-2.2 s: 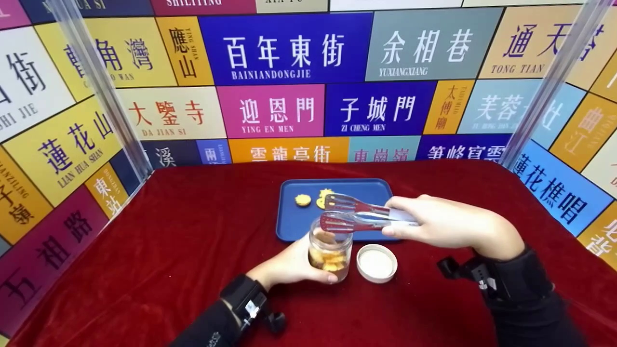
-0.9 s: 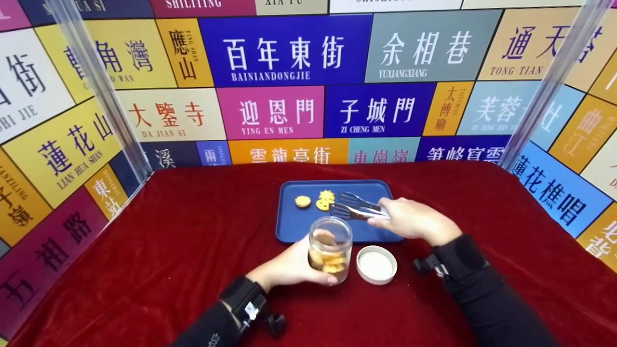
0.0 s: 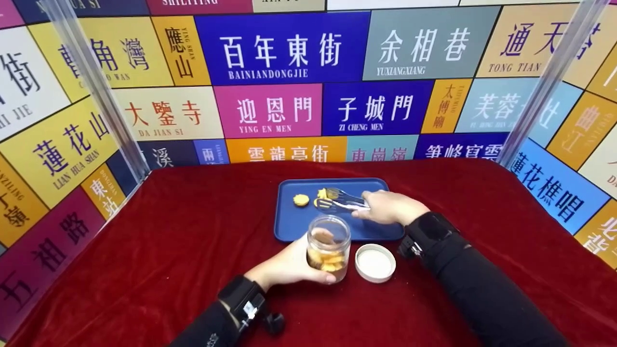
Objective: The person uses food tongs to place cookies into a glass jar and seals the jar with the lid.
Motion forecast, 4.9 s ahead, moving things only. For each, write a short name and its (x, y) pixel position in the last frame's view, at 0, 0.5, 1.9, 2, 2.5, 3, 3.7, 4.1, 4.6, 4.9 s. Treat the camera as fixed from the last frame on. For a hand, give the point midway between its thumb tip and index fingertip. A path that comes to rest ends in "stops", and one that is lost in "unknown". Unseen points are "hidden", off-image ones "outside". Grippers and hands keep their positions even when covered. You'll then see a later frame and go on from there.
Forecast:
metal tongs with white handles: (356, 203) (351, 202) (370, 210) (373, 211) (383, 210) (392, 198) (389, 202) (384, 218) stops
round smiley-face cookie: (323, 202) (322, 203) (337, 209) (340, 210) (350, 208) (354, 197) (341, 201) (332, 222) stops
right hand: (363, 203) (356, 202) (375, 216) (377, 217) (388, 214) (396, 202) (392, 208) (388, 225) stops

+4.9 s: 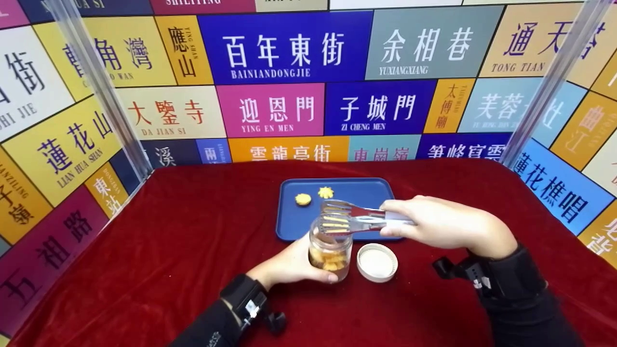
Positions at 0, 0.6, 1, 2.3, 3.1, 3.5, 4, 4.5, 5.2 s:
metal tongs with white handles: (386, 220) (385, 220) (387, 215) (371, 201) (335, 200) (328, 199) (332, 200) (341, 198) (360, 191)
round yellow cookie: (304, 199) (304, 199) (304, 199) (304, 199) (304, 199) (302, 198) (305, 200) (311, 194) (323, 187)
right hand: (391, 227) (390, 227) (390, 224) (373, 203) (340, 199) (334, 197) (336, 197) (344, 196) (364, 197)

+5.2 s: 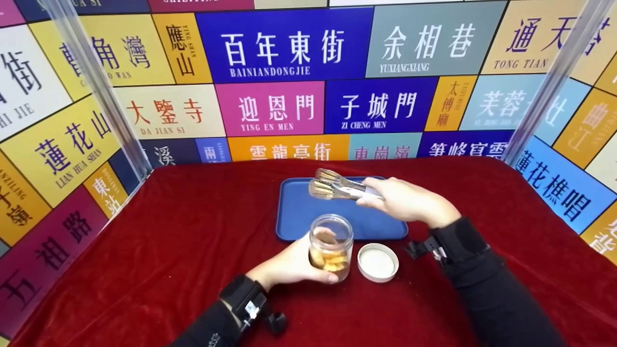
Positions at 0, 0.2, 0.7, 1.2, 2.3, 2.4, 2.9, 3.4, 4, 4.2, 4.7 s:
metal tongs with white handles: (361, 191) (367, 193) (380, 199) (386, 211) (385, 218) (385, 218) (385, 219) (386, 218) (391, 204) (394, 196) (394, 192)
round yellow cookie: (323, 187) (326, 189) (330, 195) (333, 211) (333, 222) (333, 222) (333, 223) (327, 242) hidden hidden hidden
right hand: (365, 197) (370, 198) (381, 205) (392, 219) (391, 227) (392, 227) (391, 228) (391, 227) (392, 211) (396, 202) (398, 198)

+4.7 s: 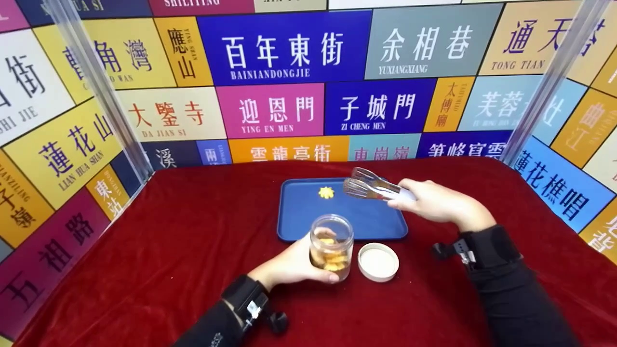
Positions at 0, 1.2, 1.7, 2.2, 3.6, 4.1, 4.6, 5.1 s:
metal tongs with white handles: (393, 192) (356, 193) (357, 194) (360, 194) (385, 206) (397, 193) (398, 196) (388, 213)
flower-shaped yellow cookie: (326, 193) (326, 193) (328, 191) (332, 191) (349, 202) (354, 189) (343, 191) (331, 215)
right hand: (397, 197) (359, 195) (359, 189) (363, 189) (391, 209) (398, 197) (399, 199) (391, 220)

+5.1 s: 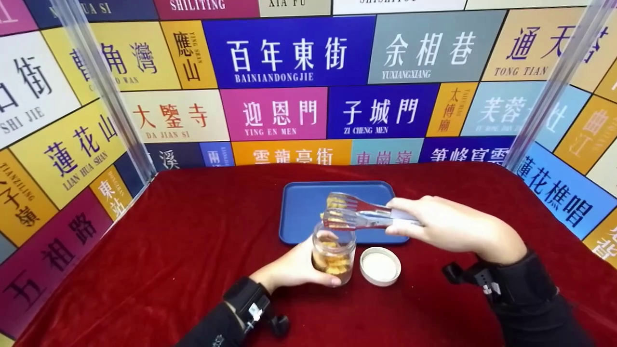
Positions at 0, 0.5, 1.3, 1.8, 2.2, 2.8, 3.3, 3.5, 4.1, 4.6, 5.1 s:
metal tongs with white handles: (390, 217) (390, 224) (391, 224) (390, 225) (391, 223) (417, 187) (442, 193) (446, 202) (447, 214) (450, 220) (450, 219)
flower-shaped yellow cookie: (334, 218) (336, 228) (337, 229) (338, 231) (333, 240) hidden hidden hidden hidden hidden hidden
right hand: (394, 224) (395, 231) (395, 231) (393, 233) (393, 230) (417, 194) (444, 198) (447, 207) (448, 214) (451, 218) (449, 210)

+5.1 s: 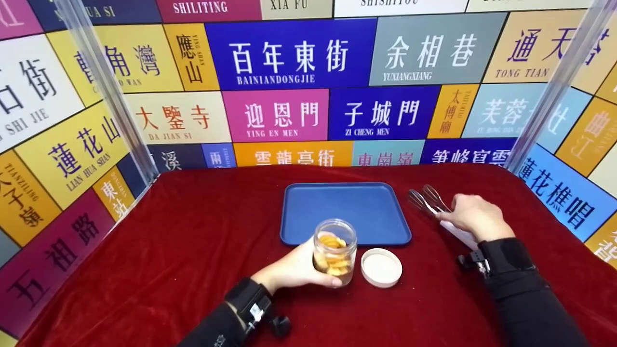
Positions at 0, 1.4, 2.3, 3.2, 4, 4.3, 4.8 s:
white round jar lid: (381, 267) (375, 271) (384, 233) (377, 227) (341, 225) (336, 233) (335, 233)
right hand: (450, 212) (380, 274) (379, 232) (371, 223) (339, 221) (330, 229) (328, 228)

